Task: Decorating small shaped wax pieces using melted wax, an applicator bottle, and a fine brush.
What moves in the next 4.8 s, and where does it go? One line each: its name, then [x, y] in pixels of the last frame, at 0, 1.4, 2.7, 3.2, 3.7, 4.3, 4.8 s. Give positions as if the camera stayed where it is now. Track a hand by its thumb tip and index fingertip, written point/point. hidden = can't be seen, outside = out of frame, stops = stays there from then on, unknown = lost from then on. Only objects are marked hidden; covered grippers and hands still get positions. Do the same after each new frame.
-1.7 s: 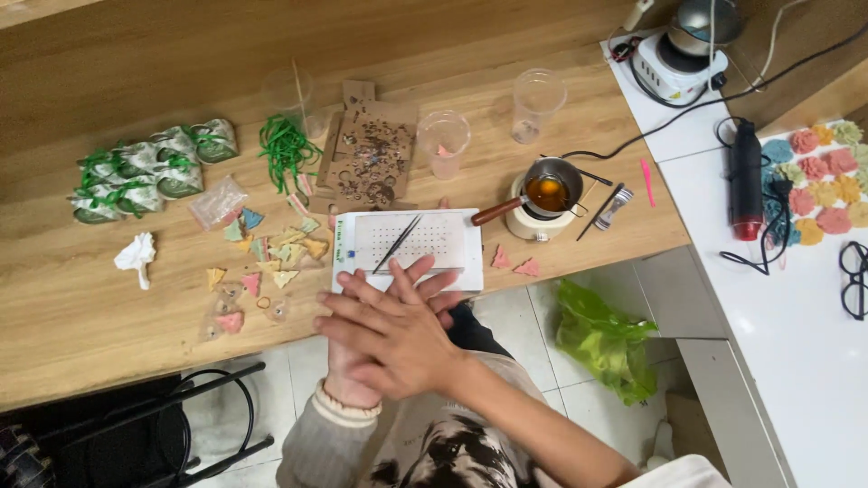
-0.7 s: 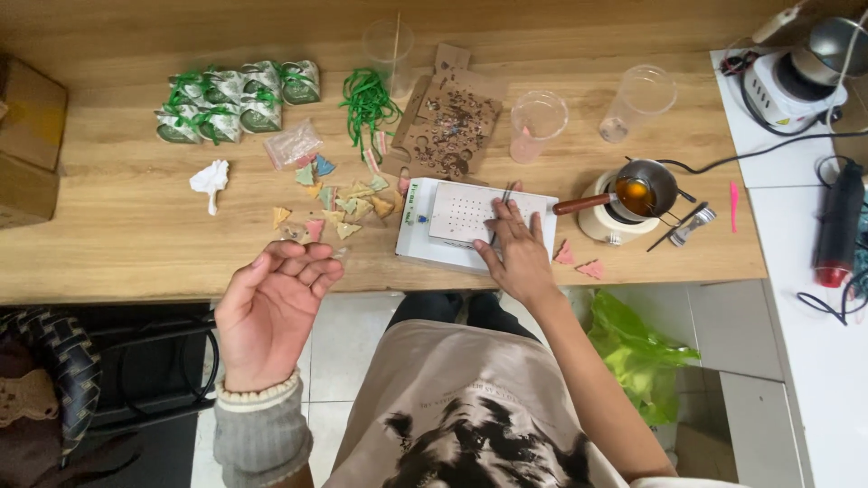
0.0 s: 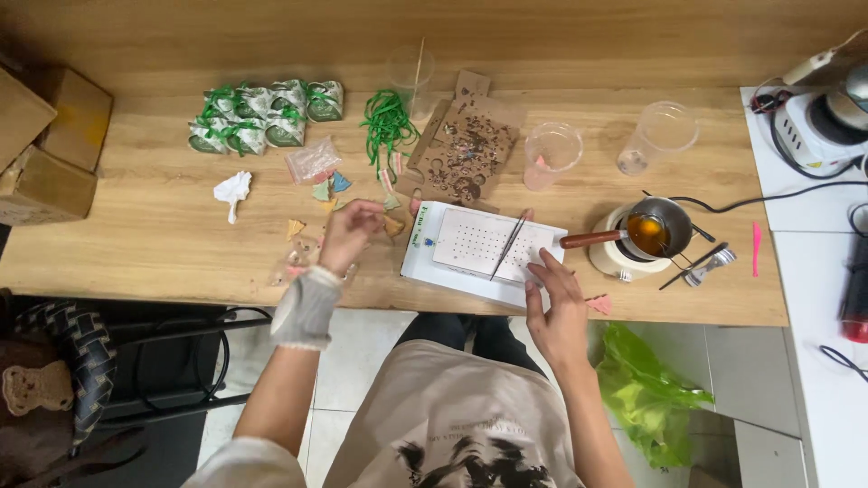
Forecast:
pink tree-shaped wax piece: [528, 214] [470, 174] [478, 265] [484, 243] [476, 251] [568, 242] [371, 259]
small clear plastic bag: hidden [469, 177] [478, 267] [484, 247] [477, 253] [567, 247] [371, 260]
left hand: [377, 220]/[380, 211] [472, 166]/[477, 174] [476, 275]/[485, 249] [481, 261]/[471, 223] [471, 255]/[467, 214] [566, 236]/[577, 223] [354, 257]/[371, 254]
right hand: [530, 285]/[530, 268] [541, 287]/[537, 277] [492, 265]/[484, 254] [506, 259]/[493, 246] [491, 264]/[511, 234] [589, 238]/[595, 223] [526, 179]/[564, 100]

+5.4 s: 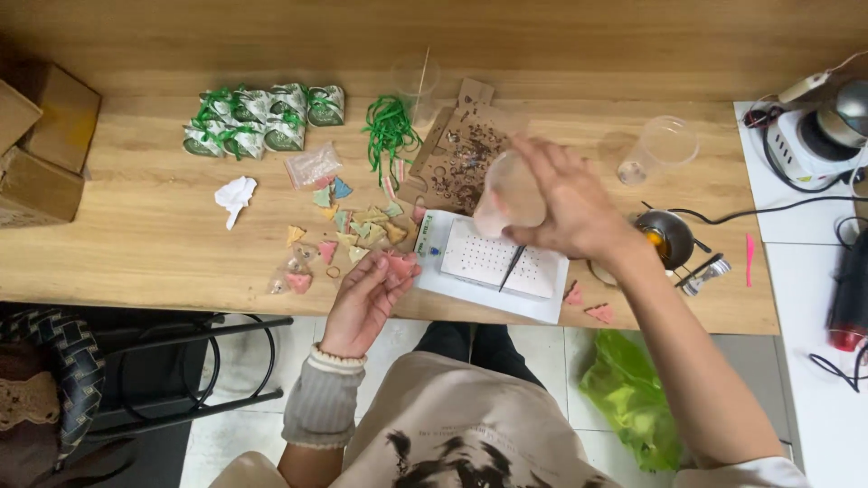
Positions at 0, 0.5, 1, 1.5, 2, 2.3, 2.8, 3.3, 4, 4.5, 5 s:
pink tree-shaped wax piece: [399, 267] [424, 288] [458, 234] [476, 217] [479, 217] [480, 216] [475, 213] [481, 202] [467, 212] [478, 214] [479, 210]
small clear plastic bag: [399, 268] [424, 289] [458, 238] [476, 223] [477, 224] [477, 223] [475, 215] [481, 207] [467, 220] [474, 221] [474, 222]
clear plastic cup with pink wax scraps: [510, 195] [487, 241] [478, 248] stops
left hand: [382, 265]/[394, 260] [405, 281]/[417, 272] [465, 244]/[472, 222] [481, 228]/[482, 212] [482, 228]/[487, 210] [480, 222]/[486, 208] [462, 197]/[481, 186] [458, 190]/[477, 183] [445, 186]/[469, 179] [464, 179]/[481, 206] [470, 170]/[482, 202]
right hand: [512, 235]/[524, 129] [480, 291]/[480, 203] [475, 253]/[474, 236] [489, 227]/[494, 219] [494, 223]/[498, 219] [496, 220]/[500, 219] [502, 216]/[507, 199] [501, 216]/[506, 194] [485, 231]/[495, 200] [483, 228]/[488, 225] [491, 221]/[494, 222]

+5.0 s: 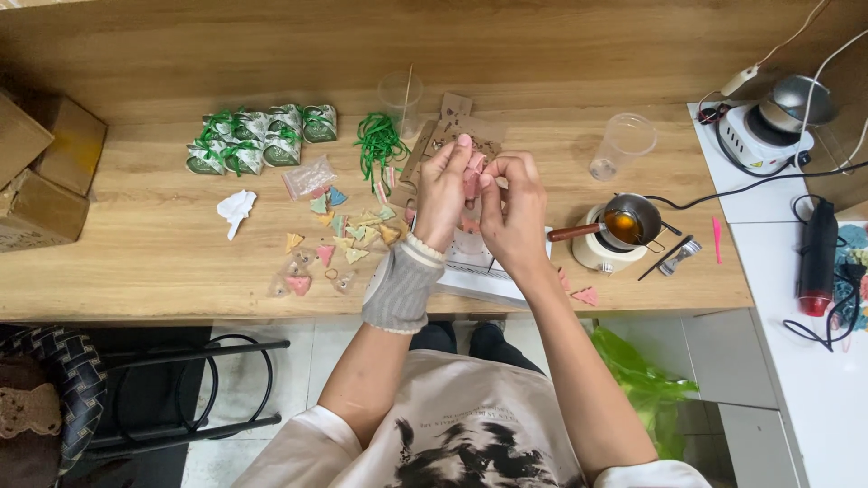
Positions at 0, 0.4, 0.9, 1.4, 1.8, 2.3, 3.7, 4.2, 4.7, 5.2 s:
pink tree-shaped wax piece: [473, 171] [480, 169] [479, 179] [476, 196] [483, 190] [473, 203] [403, 233] [409, 231] [398, 237] [459, 221]
small clear plastic bag: [469, 182] [456, 176] [442, 169] [359, 263] [374, 281] hidden hidden hidden hidden hidden
flat metal scraping tool: [679, 255] [679, 255] [679, 255] [679, 255] [679, 255] [679, 255] [679, 255] [655, 246] [693, 274] [608, 214]
left hand: [463, 139]/[475, 168] [466, 139]/[477, 168] [421, 138]/[441, 155] [346, 249]/[357, 251] [361, 283]/[361, 274] [424, 189]/[451, 201] [374, 218]/[401, 219] [380, 224]/[403, 218] [371, 224]/[397, 221] [434, 223]/[454, 204]
right hand: [485, 175]/[487, 176] [494, 180]/[497, 180] [495, 177]/[500, 181] [491, 192]/[495, 188] [496, 191]/[501, 186] [490, 197]/[496, 190] [669, 269]/[672, 286] [654, 268]/[660, 284] [694, 281]/[699, 291] [617, 212]/[612, 209]

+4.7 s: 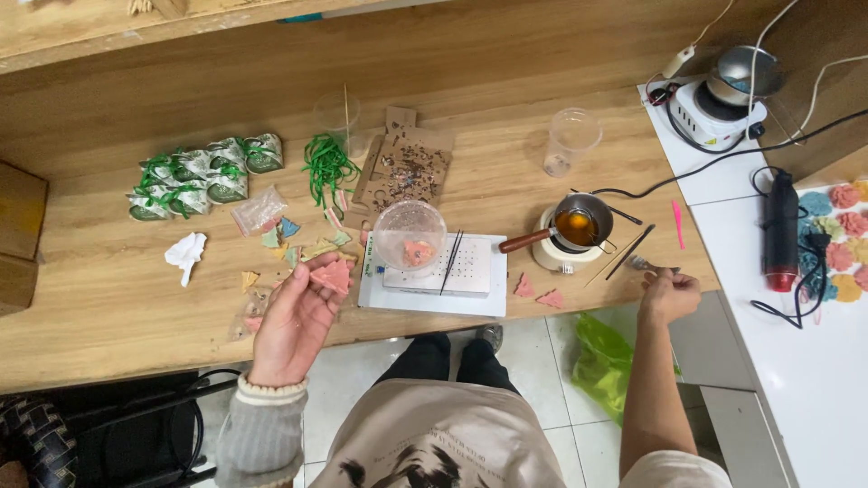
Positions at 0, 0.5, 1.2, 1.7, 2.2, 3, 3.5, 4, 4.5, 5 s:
pink tree-shaped wax piece: [332, 277] [384, 257] [404, 221] [403, 228] [399, 224] [402, 221] [394, 215] [394, 212] [391, 208] [397, 215]
flat metal scraping tool: [650, 267] [471, 272] [410, 236] [419, 225] [425, 220] [426, 228] [424, 227] [425, 230] [422, 234] [424, 225]
left hand: [298, 269]/[331, 258] [356, 263]/[379, 238] [399, 246]/[405, 203] [404, 243]/[396, 179] [401, 243]/[389, 175] [388, 221]/[408, 199] [390, 222]/[399, 183] [384, 215]/[397, 185] [372, 205]/[388, 181] [391, 220]/[396, 181]
right hand: [662, 266]/[669, 276] [540, 229]/[537, 225] [464, 192]/[461, 193] [467, 186]/[467, 190] [469, 186]/[467, 192] [473, 193]/[472, 198] [466, 192]/[466, 199] [470, 196]/[469, 201] [472, 198]/[471, 202] [470, 188]/[469, 196]

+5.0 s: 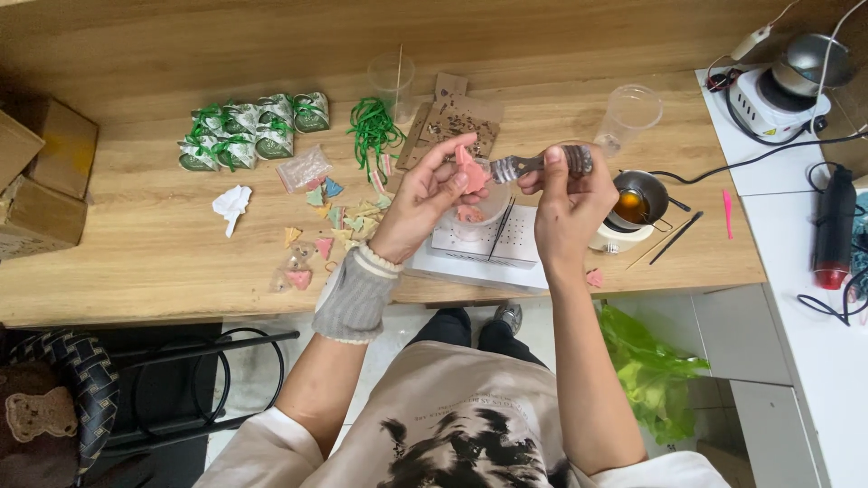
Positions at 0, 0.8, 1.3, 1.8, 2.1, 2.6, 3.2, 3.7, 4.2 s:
flat metal scraping tool: [540, 164] [536, 166] [538, 164] [528, 159] [518, 164] [522, 165] [513, 170] [532, 161] [528, 163]
left hand: [466, 176]/[472, 139] [464, 184]/[470, 155] [460, 181]/[468, 143] [470, 188]/[477, 160] [474, 194]/[482, 172] [467, 195]/[479, 175] [465, 193]/[475, 164] [464, 190]/[473, 165] [462, 167]/[469, 143]
right hand: [553, 148]/[548, 157] [547, 148]/[543, 159] [551, 149]/[546, 153] [538, 144]/[536, 149] [527, 148]/[525, 153] [529, 150]/[528, 156] [523, 150]/[522, 157] [541, 145]/[538, 151] [536, 148]/[533, 152]

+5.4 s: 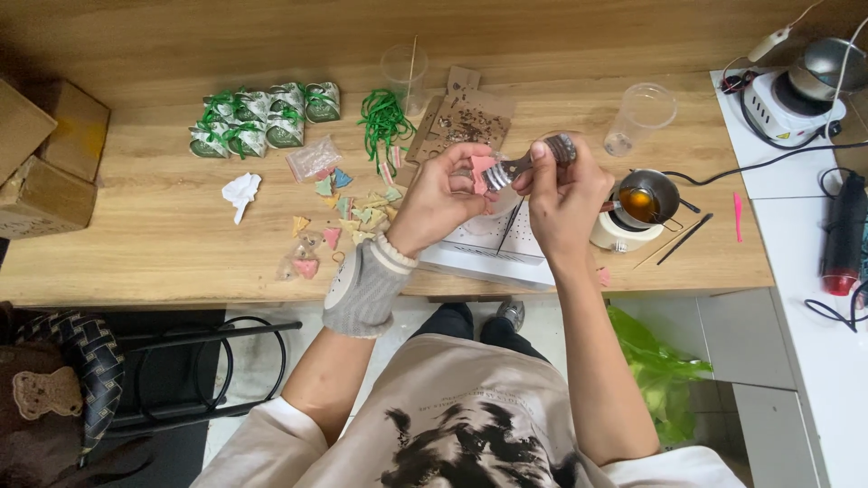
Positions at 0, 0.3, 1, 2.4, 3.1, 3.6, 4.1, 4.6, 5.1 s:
flat metal scraping tool: [529, 161] [530, 161] [536, 153] [527, 157] [540, 157] [539, 158] [547, 152] [554, 157] [553, 157]
right hand: [538, 142]/[533, 153] [541, 142]/[538, 147] [548, 134]/[546, 142] [545, 137]/[542, 143] [552, 134]/[549, 139] [555, 135]/[552, 144] [564, 126]/[560, 129] [570, 133]/[568, 131] [569, 133]/[569, 132]

